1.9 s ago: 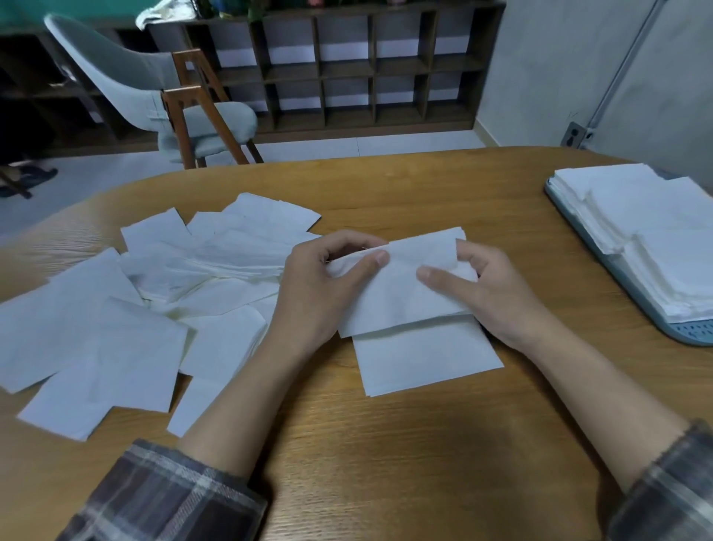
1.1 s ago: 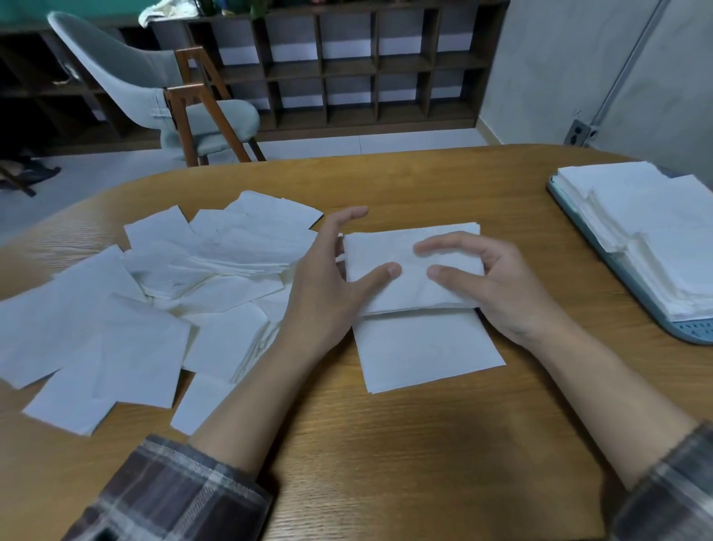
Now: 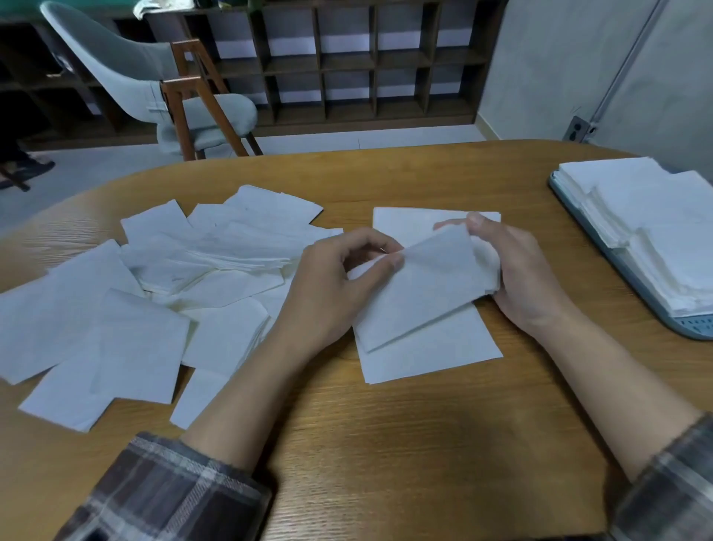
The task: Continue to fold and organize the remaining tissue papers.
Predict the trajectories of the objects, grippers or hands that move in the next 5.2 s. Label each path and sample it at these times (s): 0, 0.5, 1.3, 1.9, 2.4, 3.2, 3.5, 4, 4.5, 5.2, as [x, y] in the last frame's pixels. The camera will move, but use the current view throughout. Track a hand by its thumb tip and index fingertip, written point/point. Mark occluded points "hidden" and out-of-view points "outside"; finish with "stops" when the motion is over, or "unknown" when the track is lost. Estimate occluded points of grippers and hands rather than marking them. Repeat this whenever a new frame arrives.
stack of folded white tissues: [435, 240] [415, 287] [423, 255] [445, 244] [446, 237] [417, 284] [422, 275] [421, 263] [438, 248] [414, 293]
white tissue: [431, 344] [431, 344] [431, 344] [432, 348] [433, 323] [416, 281] hidden hidden hidden hidden
white tissue: hidden hidden hidden hidden [427, 361] [427, 361] [427, 361] [427, 361] [433, 326] [414, 291]
left hand: [396, 259]/[399, 263] [394, 263]/[395, 242] [394, 258]/[366, 208] [416, 321]/[417, 308] [407, 287]/[407, 292] [400, 278]/[392, 231] [398, 262]/[382, 220] [393, 266]/[373, 208] [420, 309]/[414, 310] [397, 268]/[386, 234]
right hand: [462, 217]/[440, 231] [421, 273]/[417, 228] [443, 258]/[429, 237] [463, 248]/[447, 226] [462, 239]/[447, 227] [427, 273]/[428, 209] [431, 260]/[439, 192] [440, 263]/[427, 245] [453, 238]/[439, 233] [422, 281]/[418, 211]

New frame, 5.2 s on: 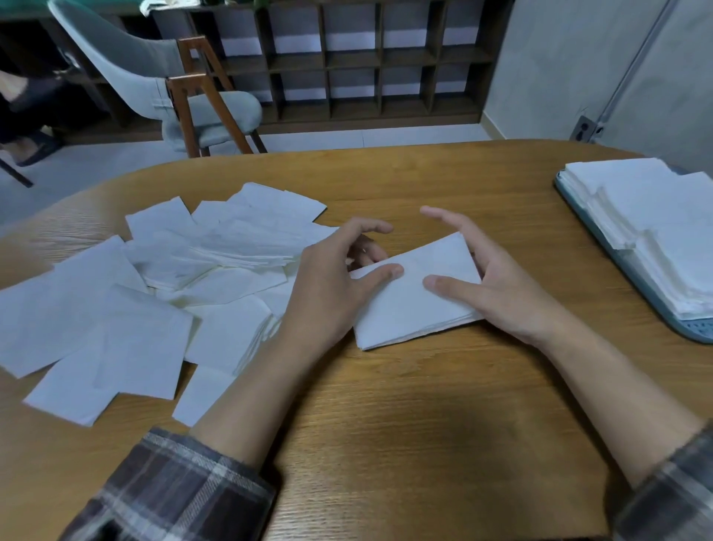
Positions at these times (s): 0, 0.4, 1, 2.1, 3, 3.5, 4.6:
stack of folded white tissues: [417, 292] [419, 275] [459, 244] [441, 257] [415, 281] [425, 260] [417, 253]
white tissue: hidden hidden [352, 257] [405, 304] [408, 284] [427, 260] [414, 273]
left hand: [400, 267]/[390, 233] [395, 260]/[379, 228] [356, 273]/[357, 276] [408, 269]/[409, 254] [400, 257]/[388, 236] [393, 241]/[387, 225] [401, 265]/[409, 260]
right hand: [425, 280]/[422, 209] [434, 278]/[422, 244] [481, 243]/[463, 225] [430, 269]/[424, 262] [430, 259]/[423, 211] [456, 238]/[473, 180] [449, 272]/[422, 239]

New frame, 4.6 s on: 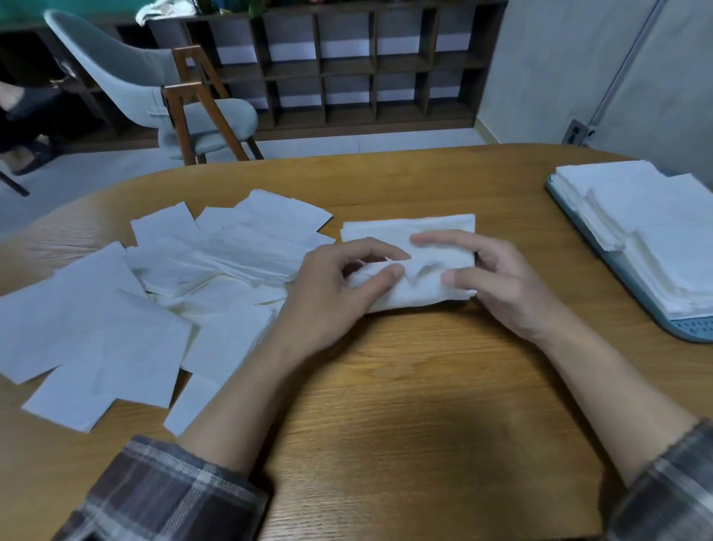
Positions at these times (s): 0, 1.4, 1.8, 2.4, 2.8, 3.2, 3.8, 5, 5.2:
stack of folded white tissues: [410, 257] [410, 272] [451, 241] [474, 220] [457, 225] [474, 211] [457, 222] [448, 232] [435, 237]
loose pile of white tissues: [236, 271] [236, 271] [245, 272] [282, 292] [273, 290] stops
white tissue: hidden hidden hidden [383, 308] [390, 285] [393, 284] [405, 280] [432, 293] [429, 298]
left hand: [395, 269]/[402, 263] [381, 261]/[364, 227] [348, 270]/[327, 263] [389, 308]/[386, 310] [395, 277]/[398, 282] [360, 247]/[364, 251] [354, 245]/[366, 234] [421, 292]/[407, 279] [409, 280]/[405, 282]
right hand: [442, 275]/[415, 243] [430, 275]/[418, 259] [465, 244]/[456, 225] [489, 227]/[478, 207] [478, 234]/[459, 215] [492, 233]/[471, 208] [464, 230]/[453, 221] [452, 238]/[447, 247] [454, 231]/[444, 237]

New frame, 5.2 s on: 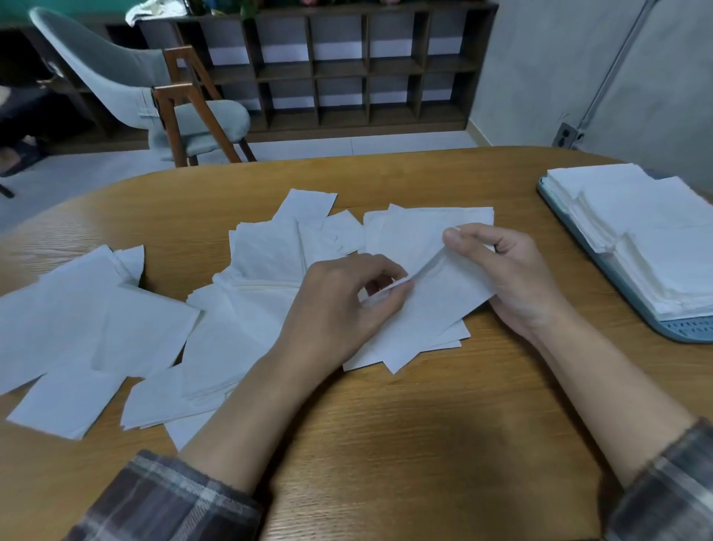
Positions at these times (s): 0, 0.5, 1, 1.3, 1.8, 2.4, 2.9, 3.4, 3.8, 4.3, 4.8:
stack of folded white tissues: [429, 240] [422, 263] [402, 280] [411, 270] [417, 264] [433, 247] [410, 271] [406, 274] [404, 263] [431, 253] [433, 254]
white tissue: [423, 301] [405, 300] [399, 285] [411, 272] hidden hidden hidden hidden hidden hidden hidden
white tissue: hidden [416, 339] [416, 339] [416, 339] [416, 339] [416, 312] [401, 293] [401, 278] hidden hidden hidden
white tissue: hidden hidden hidden hidden hidden [402, 340] [402, 340] [402, 340] [402, 340] [415, 323] [410, 313]
left hand: [403, 283]/[399, 285] [393, 261]/[392, 282] [384, 251]/[381, 256] [384, 242]/[365, 214] [400, 275]/[378, 218] [402, 323]/[406, 324] [386, 259]/[385, 254] [395, 251]/[367, 213] [380, 258]/[361, 217] [409, 347]/[413, 339] [386, 334]/[409, 310]
right hand: [448, 233]/[438, 239] [433, 256]/[430, 259] [423, 264]/[411, 224] [439, 245]/[451, 182] [431, 266]/[421, 248] [449, 247]/[436, 232] [425, 264]/[414, 252] [428, 256]/[435, 190] [432, 254]/[419, 234] [444, 252]/[434, 235] [444, 252]/[432, 234]

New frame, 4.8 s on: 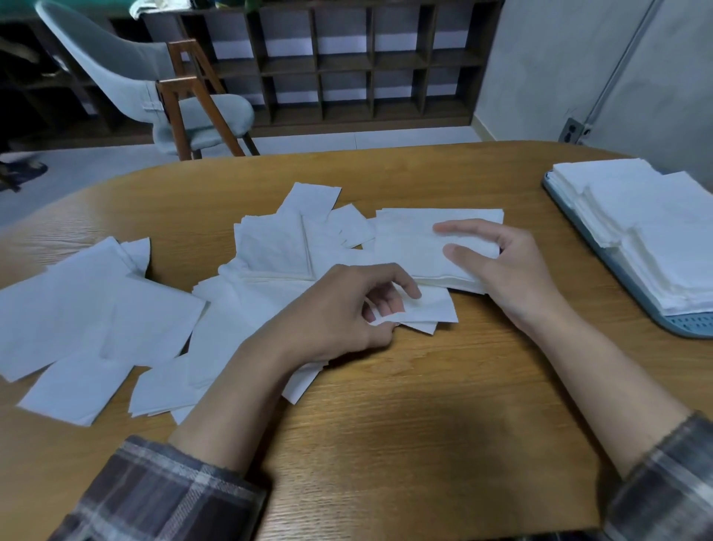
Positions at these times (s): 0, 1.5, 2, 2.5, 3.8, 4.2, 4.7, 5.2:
stack of folded white tissues: [437, 248] [417, 259] [417, 250] [429, 241] [408, 264] [406, 246] [442, 232] [429, 233]
white tissue: [414, 305] [415, 258] hidden hidden hidden hidden hidden hidden
white tissue: [421, 327] [421, 327] [421, 327] [408, 299] [400, 267] hidden hidden hidden
white tissue: hidden hidden hidden hidden hidden [401, 294] [403, 284] [418, 279]
left hand: [389, 326]/[412, 303] [388, 224]/[364, 198] [403, 277]/[382, 214] [403, 307]/[405, 308] [385, 237]/[364, 209] [379, 242]/[354, 199] [397, 302]/[394, 293] [390, 268]/[396, 273]
right hand: [448, 246]/[436, 228] [444, 244]/[452, 173] [437, 255]/[428, 230] [448, 249]/[433, 225] [432, 252]/[435, 188] [440, 244]/[427, 207] [456, 240]/[448, 214] [451, 231]/[433, 227]

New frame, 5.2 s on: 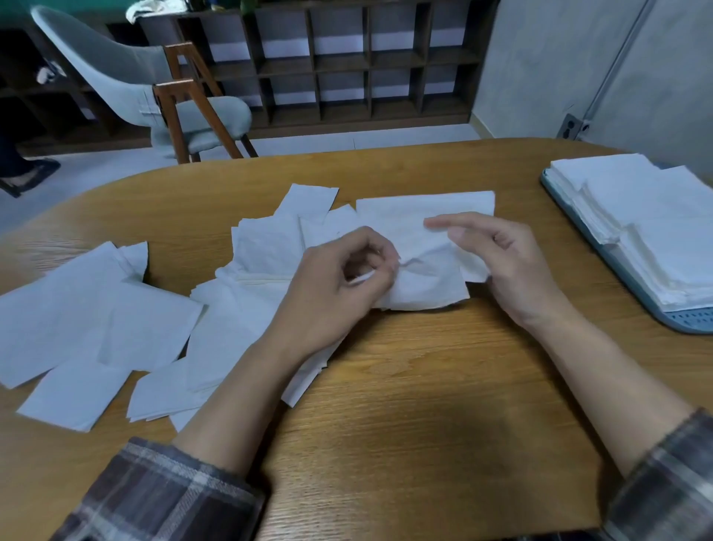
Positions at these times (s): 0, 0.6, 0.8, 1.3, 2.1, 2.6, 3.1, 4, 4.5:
stack of folded white tissues: [426, 232] [402, 270] [402, 271] [411, 250] [433, 236] [429, 237] [426, 237] [404, 259] [409, 251]
white tissue: [414, 279] [398, 274] [398, 275] [409, 250] hidden hidden hidden hidden hidden
white tissue: hidden [418, 315] [418, 315] [418, 315] [420, 303] [400, 289] [398, 297] [403, 258] [408, 251]
left hand: [387, 268]/[393, 273] [383, 246]/[376, 227] [385, 243]/[375, 225] [382, 238]/[359, 202] [424, 322]/[421, 300] [386, 294]/[402, 277] [403, 309]/[417, 311] [384, 248]/[386, 232] [398, 248]/[369, 202]
right hand: [447, 230]/[430, 226] [423, 264]/[408, 223] [418, 259]/[404, 224] [438, 240]/[458, 179] [450, 238]/[438, 217] [448, 243]/[433, 222] [446, 245]/[431, 223] [429, 248]/[427, 191] [435, 242]/[456, 168]

